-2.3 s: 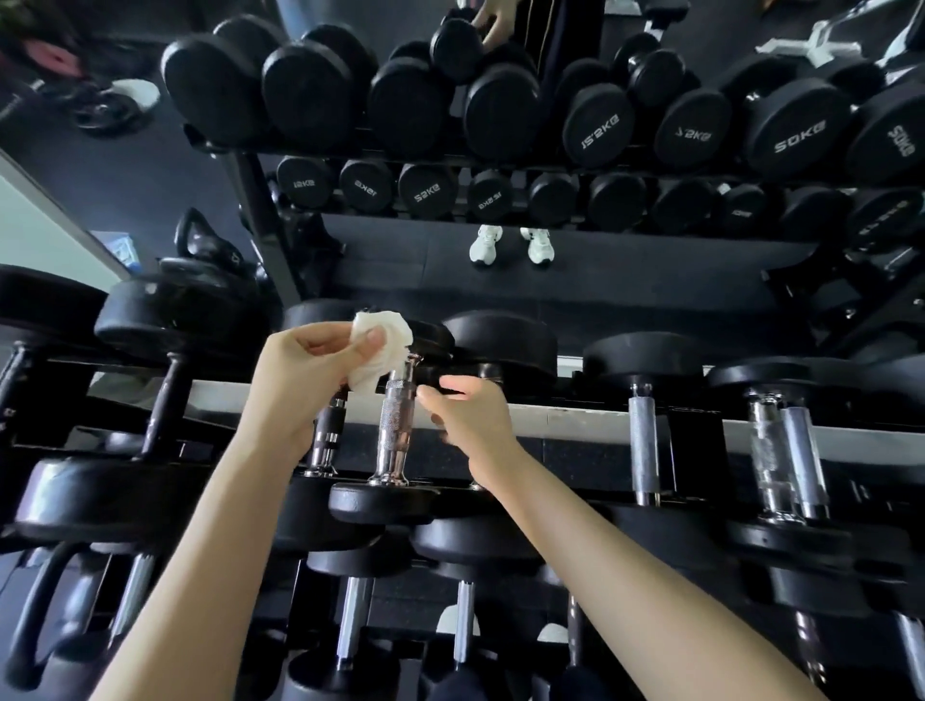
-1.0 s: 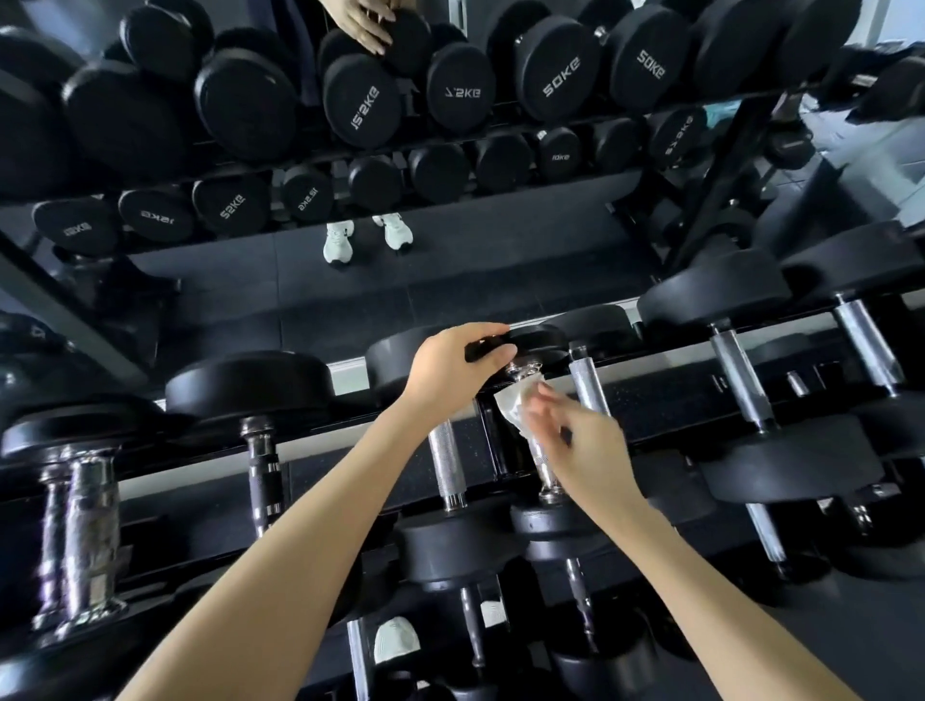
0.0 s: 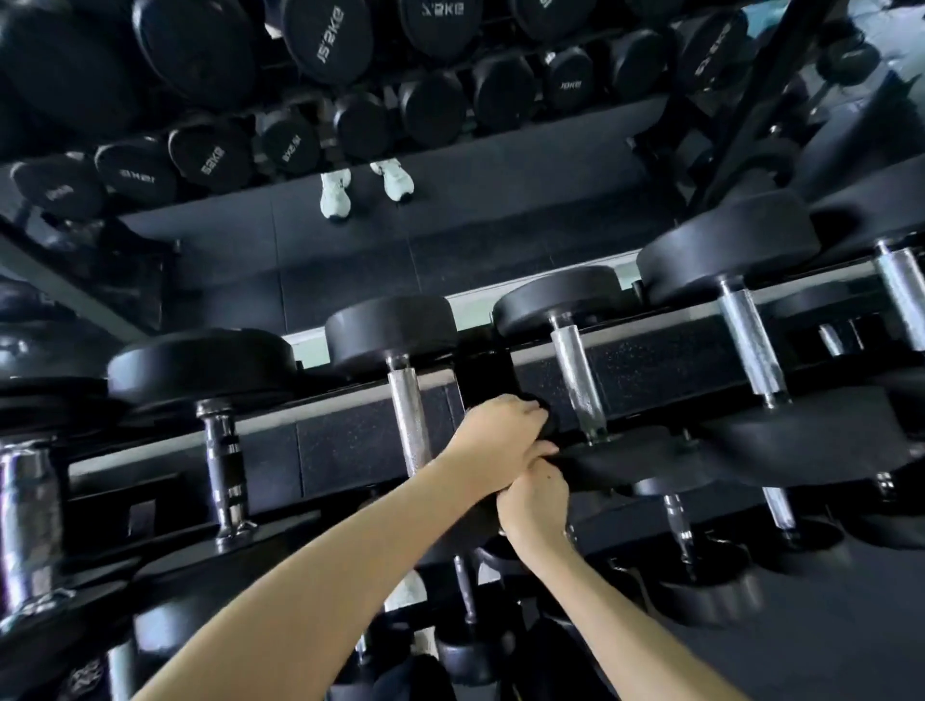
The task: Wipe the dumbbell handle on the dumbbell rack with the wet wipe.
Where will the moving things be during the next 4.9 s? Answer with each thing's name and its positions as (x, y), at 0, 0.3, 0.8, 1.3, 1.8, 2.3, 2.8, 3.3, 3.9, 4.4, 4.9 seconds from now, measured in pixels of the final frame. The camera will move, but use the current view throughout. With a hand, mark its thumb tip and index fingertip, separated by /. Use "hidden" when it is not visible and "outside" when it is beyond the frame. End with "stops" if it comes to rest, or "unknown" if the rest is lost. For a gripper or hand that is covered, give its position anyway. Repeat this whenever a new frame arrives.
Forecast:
white wet wipe: hidden hidden hidden (514, 502) (538, 530) (534, 536) (516, 523) (551, 568) (543, 448) (521, 418) (419, 430)
small black dumbbell with contoured chrome handle: (517, 477) (517, 493) (514, 496) (519, 498) (529, 509) (533, 517) (534, 518) (550, 561) (531, 444) (505, 410) (388, 427)
left hand: (550, 441)/(535, 414) (532, 460)/(527, 414) (555, 470)/(521, 387) (540, 467)/(519, 389) (548, 472)/(512, 385) (560, 471)/(510, 397) (563, 456)/(508, 407) (576, 473)/(535, 453) (556, 314)/(498, 321) (545, 296)/(485, 292) (434, 290)/(391, 304)
right hand: (515, 477)/(511, 474) (513, 485)/(505, 487) (521, 488)/(509, 471) (520, 488)/(513, 494) (548, 509)/(543, 489) (549, 517)/(541, 510) (520, 519)/(515, 494) (547, 566)/(545, 558) (548, 428)/(521, 413) (518, 397)/(496, 385) (421, 412)/(403, 416)

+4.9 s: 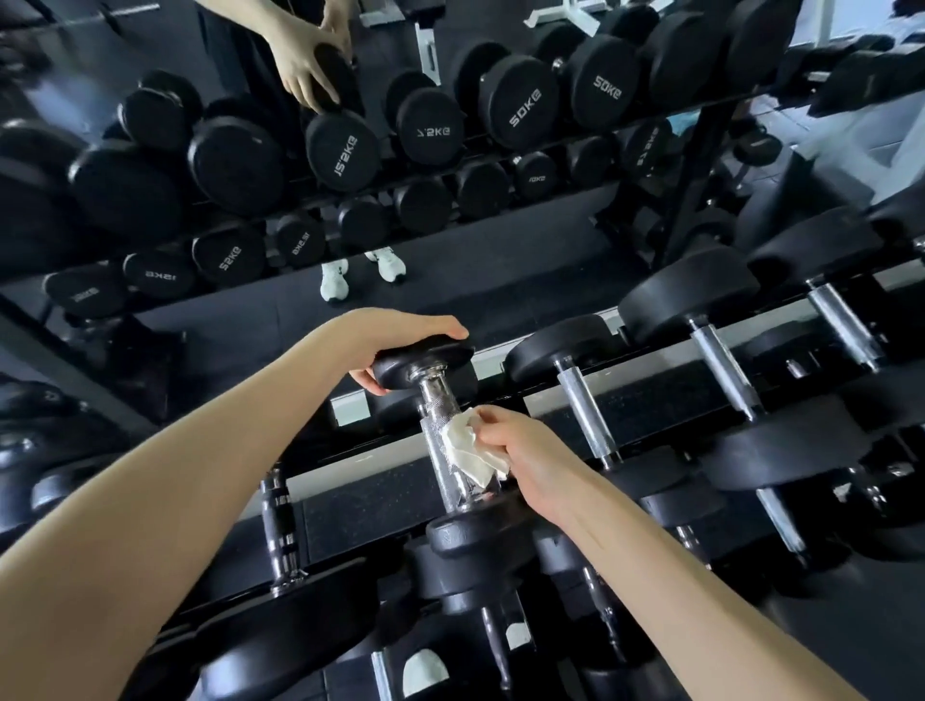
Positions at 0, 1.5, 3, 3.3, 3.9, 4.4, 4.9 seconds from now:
white wet wipe: (471, 448) (454, 460) (438, 470) (433, 471) (429, 430) (382, 483) (371, 507)
small black dumbbell with contoured chrome handle: (452, 441) (435, 448) (426, 451) (430, 449) (432, 447) (381, 467) (364, 488)
left hand: (471, 336)/(430, 354) (435, 340)/(422, 363) (433, 345)/(392, 374) (443, 343)/(398, 368) (447, 341)/(402, 367) (398, 359)/(368, 378) (376, 387)/(315, 414)
right hand: (469, 436)/(459, 435) (444, 455)/(441, 458) (420, 486)/(424, 488) (431, 472)/(455, 485) (413, 437)/(419, 446) (367, 485)/(374, 491) (352, 503)/(369, 510)

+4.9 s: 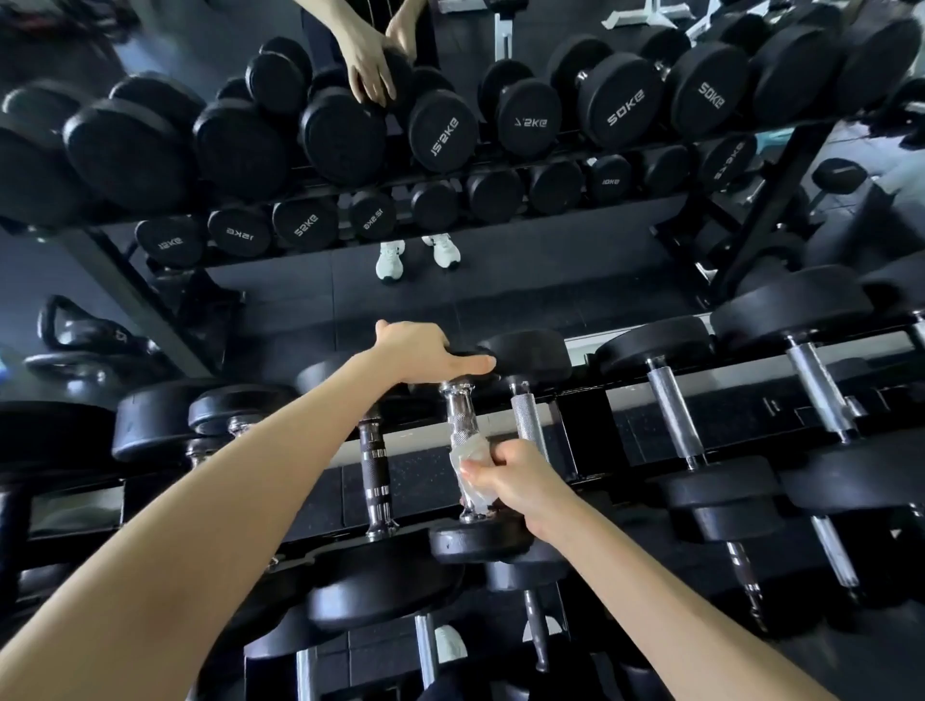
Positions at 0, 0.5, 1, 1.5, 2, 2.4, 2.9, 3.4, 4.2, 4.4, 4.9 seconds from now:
white wet wipe: (473, 470) (556, 447) (562, 410) (526, 405) (517, 395) (523, 400) (537, 454) (538, 464) (523, 409) (524, 423) (542, 473)
left hand: (494, 357)/(431, 375) (502, 354)/(472, 352) (509, 349)/(521, 318) (493, 349)/(533, 328) (497, 352)/(539, 325) stops
right hand: (459, 462)/(468, 472) (547, 445)/(547, 459) (572, 402)/(566, 419) (530, 399)/(529, 408) (513, 386)/(515, 400) (517, 385)/(525, 396) (520, 459)/(548, 469) (521, 457)/(545, 467) (516, 392)/(520, 396) (524, 399)/(508, 422) (523, 480)/(560, 471)

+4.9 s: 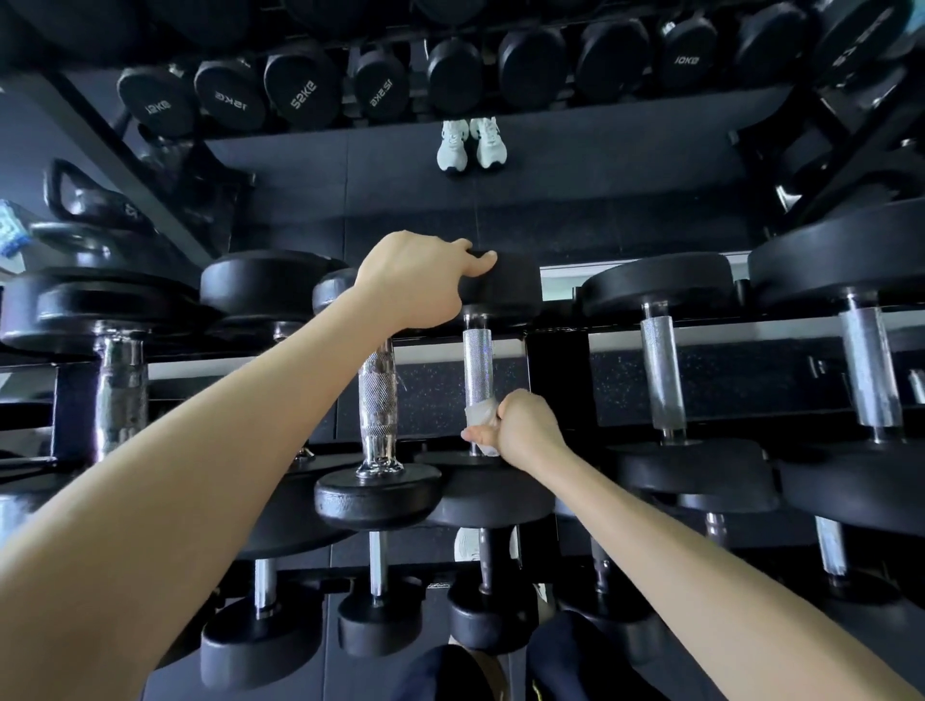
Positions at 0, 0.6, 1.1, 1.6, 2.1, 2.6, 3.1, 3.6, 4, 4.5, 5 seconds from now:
white wet wipe: (483, 423) (481, 397) (479, 383) (483, 375) (490, 379) (484, 359) (478, 340) (476, 341) (482, 380) (486, 405) (490, 428)
left hand: (437, 276)/(504, 238) (439, 272)/(506, 236) (417, 244)/(464, 209) (484, 378)/(486, 401) (489, 367)/(480, 372) (485, 340)/(463, 339) (478, 323)/(481, 334) (465, 337)/(461, 331) (490, 378)/(475, 399) (475, 385)/(469, 383) (512, 405)/(484, 408)
right hand: (462, 427)/(502, 425) (462, 395)/(476, 406) (470, 387)/(476, 377) (507, 394)/(493, 379) (561, 404)/(538, 387) (668, 398)/(658, 390) (681, 395)/(670, 386) (688, 394)/(671, 386) (687, 394)/(669, 386) (696, 395)/(673, 386) (692, 390)/(679, 387)

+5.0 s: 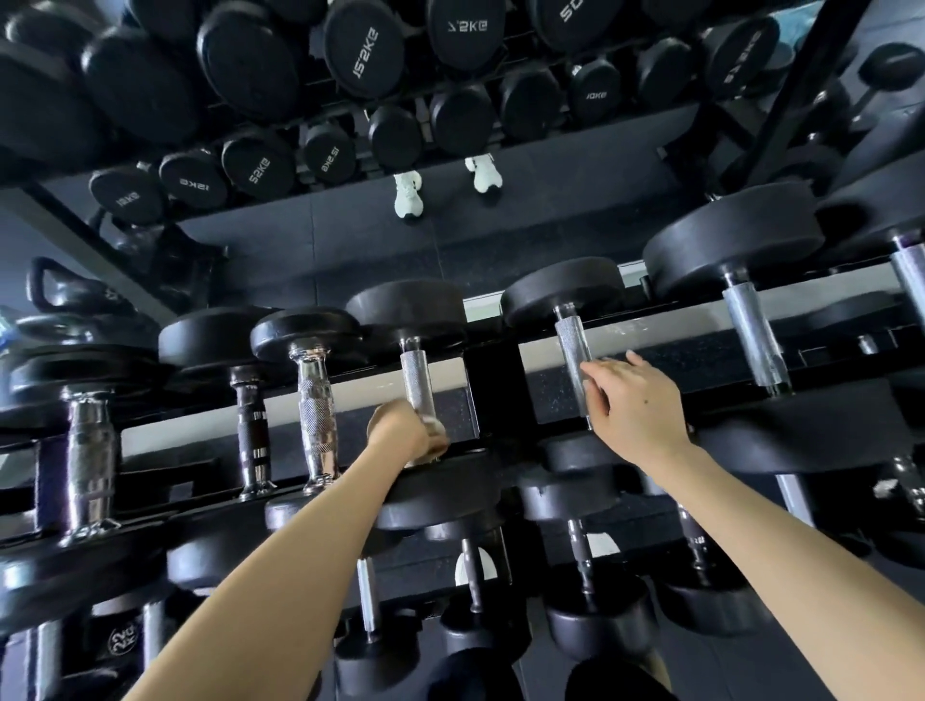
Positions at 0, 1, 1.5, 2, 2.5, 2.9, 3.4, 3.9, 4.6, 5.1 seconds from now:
white wet wipe: (432, 438) (422, 401) (418, 370) (423, 374) (414, 362) (418, 386) (481, 373) (647, 335) (594, 320) (569, 331)
left hand: (451, 416)/(422, 420) (440, 401)/(421, 399) (434, 364)/(410, 362) (409, 357)/(418, 376) (418, 346)/(406, 353) (428, 385)/(413, 398) (481, 381)/(482, 392) (619, 354)/(602, 315) (561, 268)/(544, 260) (563, 270)/(546, 272)
right hand: (596, 377)/(590, 377) (609, 386)/(590, 382) (609, 388)/(591, 385) (609, 386)/(592, 386) (606, 387)/(587, 388) (610, 386)/(592, 389) (608, 364)/(599, 358) (647, 323)/(654, 348) (604, 343)/(594, 346) (574, 344)/(570, 331)

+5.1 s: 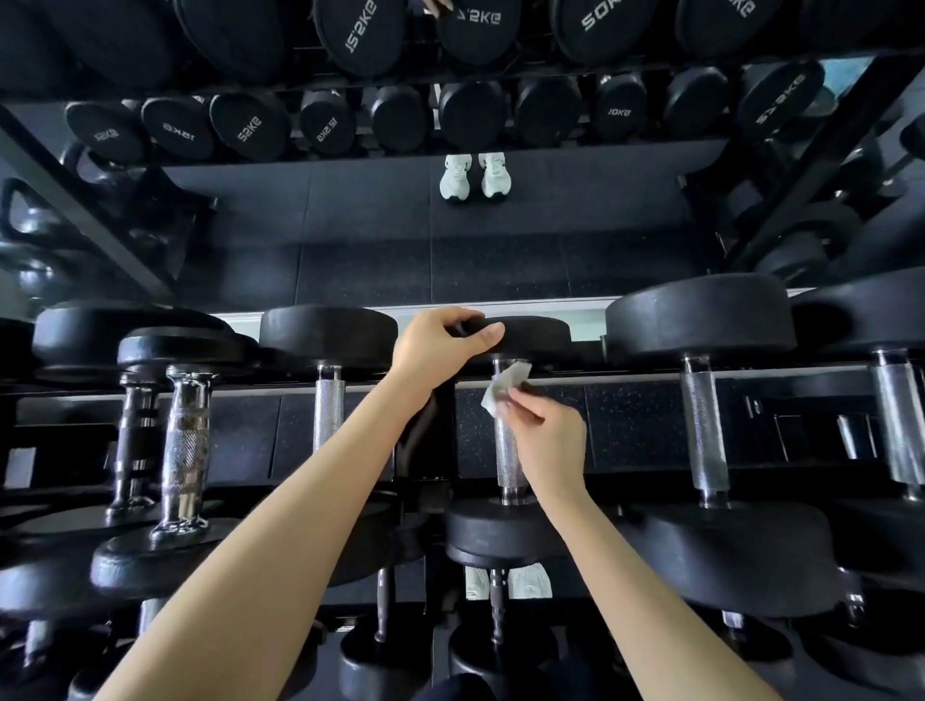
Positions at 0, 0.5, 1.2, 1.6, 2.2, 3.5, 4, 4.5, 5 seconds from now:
white wet wipe: (504, 387) (507, 376) (505, 378) (514, 481) (513, 475) (509, 452) (511, 431) (513, 427) (511, 388)
left hand: (502, 324)/(489, 319) (499, 324)/(486, 317) (506, 324)/(494, 320) (506, 323)/(490, 317) (505, 322)/(492, 319) (505, 321)/(487, 315) (488, 415)/(494, 411) (505, 421)/(491, 411) (496, 381)/(487, 379)
right hand: (505, 403)/(506, 386) (496, 370)/(497, 385) (491, 370)/(503, 386) (501, 485)/(545, 495) (500, 480)/(527, 485) (495, 447)/(518, 458) (519, 403)/(497, 428) (559, 431)/(538, 447) (558, 434)/(548, 464)

